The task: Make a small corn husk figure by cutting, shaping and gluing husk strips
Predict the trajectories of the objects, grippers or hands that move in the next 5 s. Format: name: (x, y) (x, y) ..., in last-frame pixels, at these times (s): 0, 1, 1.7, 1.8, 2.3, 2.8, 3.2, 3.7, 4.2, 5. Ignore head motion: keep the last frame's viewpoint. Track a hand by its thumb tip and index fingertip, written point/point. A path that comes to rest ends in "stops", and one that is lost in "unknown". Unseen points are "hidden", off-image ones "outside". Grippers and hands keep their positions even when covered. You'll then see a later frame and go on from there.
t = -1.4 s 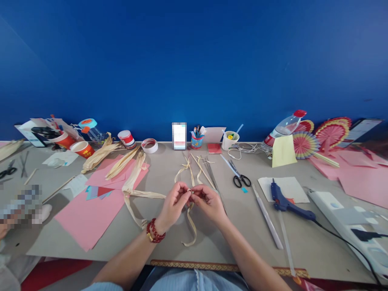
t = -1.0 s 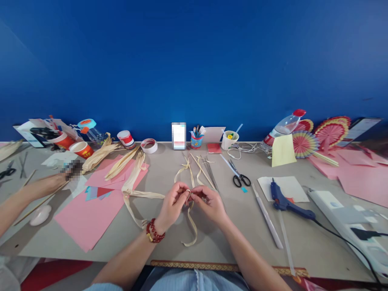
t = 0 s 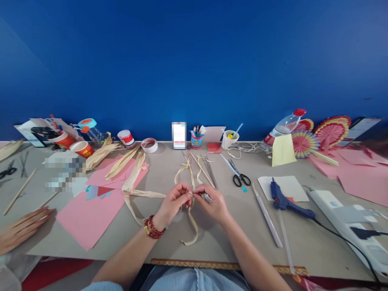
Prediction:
long narrow corn husk strip: (191, 217) (191, 218) (190, 217) (190, 217) (184, 219) (180, 210) stops

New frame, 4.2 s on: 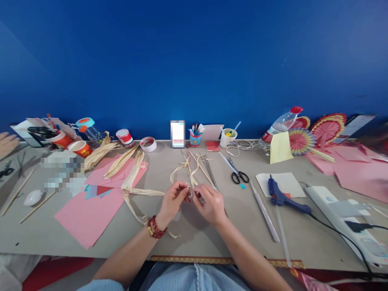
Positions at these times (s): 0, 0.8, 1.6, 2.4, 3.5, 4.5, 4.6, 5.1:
right hand: (196, 192)/(193, 194) (195, 195)/(193, 198) (196, 192)/(193, 193) (199, 186)/(197, 186) (200, 188)/(196, 188) (196, 189)/(195, 192) stops

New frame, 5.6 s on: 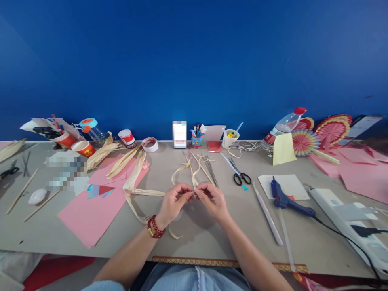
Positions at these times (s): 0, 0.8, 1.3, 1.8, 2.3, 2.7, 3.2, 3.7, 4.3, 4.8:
right hand: (198, 190)/(197, 194) (200, 188)/(199, 191) (201, 187)/(200, 191) (200, 187)/(200, 191) (199, 188)/(199, 191) (198, 189)/(198, 193) (190, 196)/(191, 200) (196, 193)/(193, 191) stops

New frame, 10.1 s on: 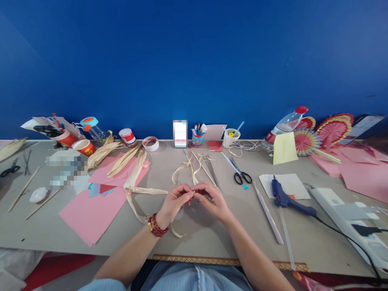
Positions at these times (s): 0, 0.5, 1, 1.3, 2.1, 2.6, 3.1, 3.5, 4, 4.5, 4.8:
long narrow corn husk strip: (183, 206) (184, 206) (184, 203) (180, 218) (177, 233) (180, 231) (184, 207) (177, 212) (171, 207) (173, 210) (180, 206)
left hand: (193, 193)/(191, 196) (194, 193)/(193, 197) (194, 195)/(194, 200) (193, 196)/(194, 202) (191, 197)/(193, 201) (192, 200)/(194, 194) (192, 199)/(194, 201) (169, 197)/(173, 191) (156, 193)/(165, 188) (164, 194)/(172, 194) (164, 188)/(177, 186)
right hand: (196, 194)/(193, 192) (196, 191)/(197, 194) (198, 188)/(198, 191) (198, 187)/(200, 191) (201, 186)/(203, 191) (196, 190)/(198, 196) (211, 185)/(210, 189) (218, 182)/(218, 185) (207, 186)/(208, 188) (200, 183)/(200, 186) (185, 170)/(183, 170)

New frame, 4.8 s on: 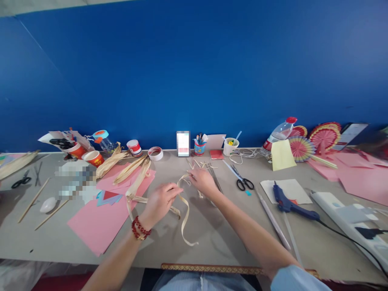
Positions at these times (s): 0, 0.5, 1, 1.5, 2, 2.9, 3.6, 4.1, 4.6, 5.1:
long narrow corn husk strip: (187, 211) (203, 207) (209, 190) (207, 192) (208, 188) (211, 185) (210, 182) (211, 183) (212, 183) (208, 182)
left hand: (172, 193)/(184, 191) (189, 189)/(192, 177) (208, 202)/(205, 207) (207, 206)/(207, 211) (206, 205)/(205, 210) (206, 205)/(205, 209) (206, 203)/(204, 207) (205, 204)/(204, 207) (205, 202)/(203, 204) (203, 200)/(203, 201)
right hand: (190, 176)/(188, 177) (201, 197)/(201, 201) (212, 183)/(210, 184) (214, 186)/(206, 187) (208, 194)/(211, 177) (210, 190)/(212, 175) (212, 188)/(216, 171) (209, 192)/(215, 172) (212, 189)/(217, 173) (208, 191)/(212, 174)

